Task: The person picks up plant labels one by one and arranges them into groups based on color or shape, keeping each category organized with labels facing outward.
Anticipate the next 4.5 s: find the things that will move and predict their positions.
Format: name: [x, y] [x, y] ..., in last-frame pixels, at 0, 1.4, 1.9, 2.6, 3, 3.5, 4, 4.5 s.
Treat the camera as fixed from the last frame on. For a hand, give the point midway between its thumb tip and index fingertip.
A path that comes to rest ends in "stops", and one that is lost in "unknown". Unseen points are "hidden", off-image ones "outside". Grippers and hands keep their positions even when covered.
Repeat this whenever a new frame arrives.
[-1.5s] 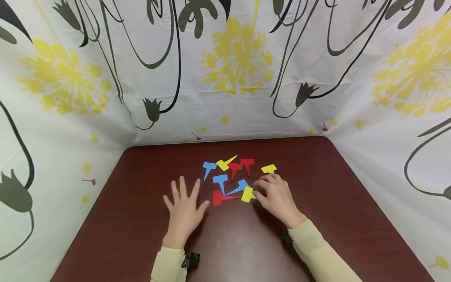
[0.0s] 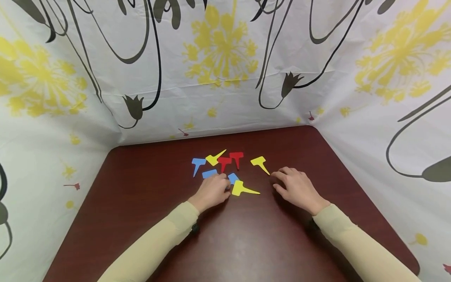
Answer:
left hand: [233, 193] [212, 208] [188, 208] [156, 207] [151, 210] [148, 211] [150, 215] [175, 188]

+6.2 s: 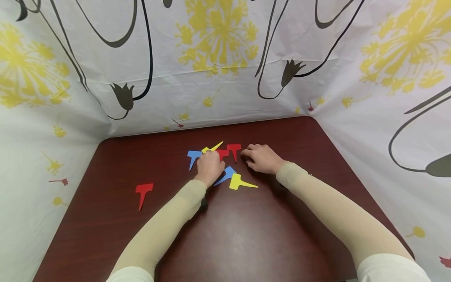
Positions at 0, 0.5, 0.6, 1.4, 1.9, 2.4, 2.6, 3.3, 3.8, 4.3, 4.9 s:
red plant label: [222, 154] [221, 155] [220, 154] [201, 157] [176, 170] [164, 179] [163, 182] [161, 186] stops
left hand: [224, 164] [222, 165] [219, 164] [199, 169] [173, 184] [163, 195] [161, 197] [162, 202] [162, 202] [149, 191] [143, 193]

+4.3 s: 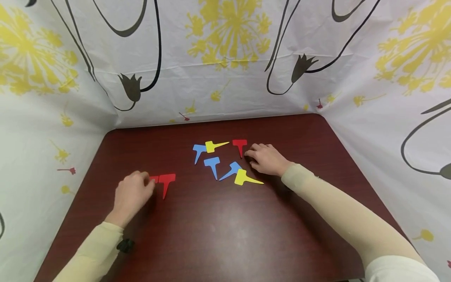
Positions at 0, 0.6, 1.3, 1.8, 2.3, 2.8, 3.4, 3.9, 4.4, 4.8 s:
red plant label: [240, 145] [240, 145] [240, 145] [240, 145] [239, 145] [241, 145] [227, 150] [208, 163] [198, 172] [195, 174]
right hand: [252, 159] [252, 159] [253, 153] [247, 155] [248, 157] [250, 156] [240, 163] [222, 175] [211, 185] [205, 192]

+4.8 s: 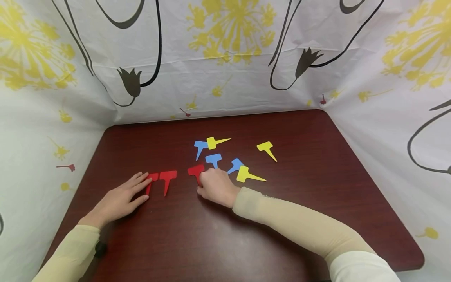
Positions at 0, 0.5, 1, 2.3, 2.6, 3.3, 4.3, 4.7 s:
red plant label: [197, 172] [195, 174] [191, 175] [184, 176] stops
left hand: [154, 189] [153, 188] [152, 188] [152, 190] [151, 188] [167, 187] stops
right hand: [206, 189] [205, 175] [202, 179] [195, 182] [196, 181] [204, 174] [203, 156] [201, 156]

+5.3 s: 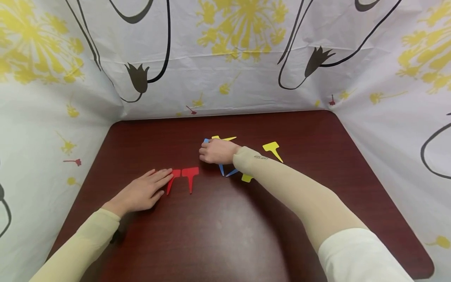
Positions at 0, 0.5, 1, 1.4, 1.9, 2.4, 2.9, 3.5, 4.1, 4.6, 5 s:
blue plant label: [206, 143] [204, 144] [204, 149] [206, 164] [206, 169] stops
right hand: [211, 155] [210, 156] [208, 161] [214, 174] [215, 181] [211, 174] [214, 169] [213, 170] [213, 170] [212, 170] [216, 164]

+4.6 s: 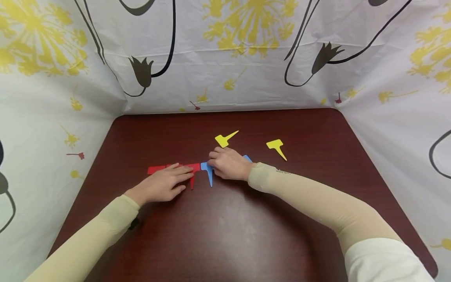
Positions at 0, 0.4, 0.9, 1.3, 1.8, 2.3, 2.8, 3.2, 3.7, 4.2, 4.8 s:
blue plant label: [223, 155] [223, 155] [223, 155] [221, 156] [224, 155] [226, 156] [225, 165] stops
left hand: [193, 182] [202, 175] [211, 177] stops
right hand: [215, 167] [219, 161] [231, 158] [231, 167] [230, 167] [232, 168] [231, 177] stops

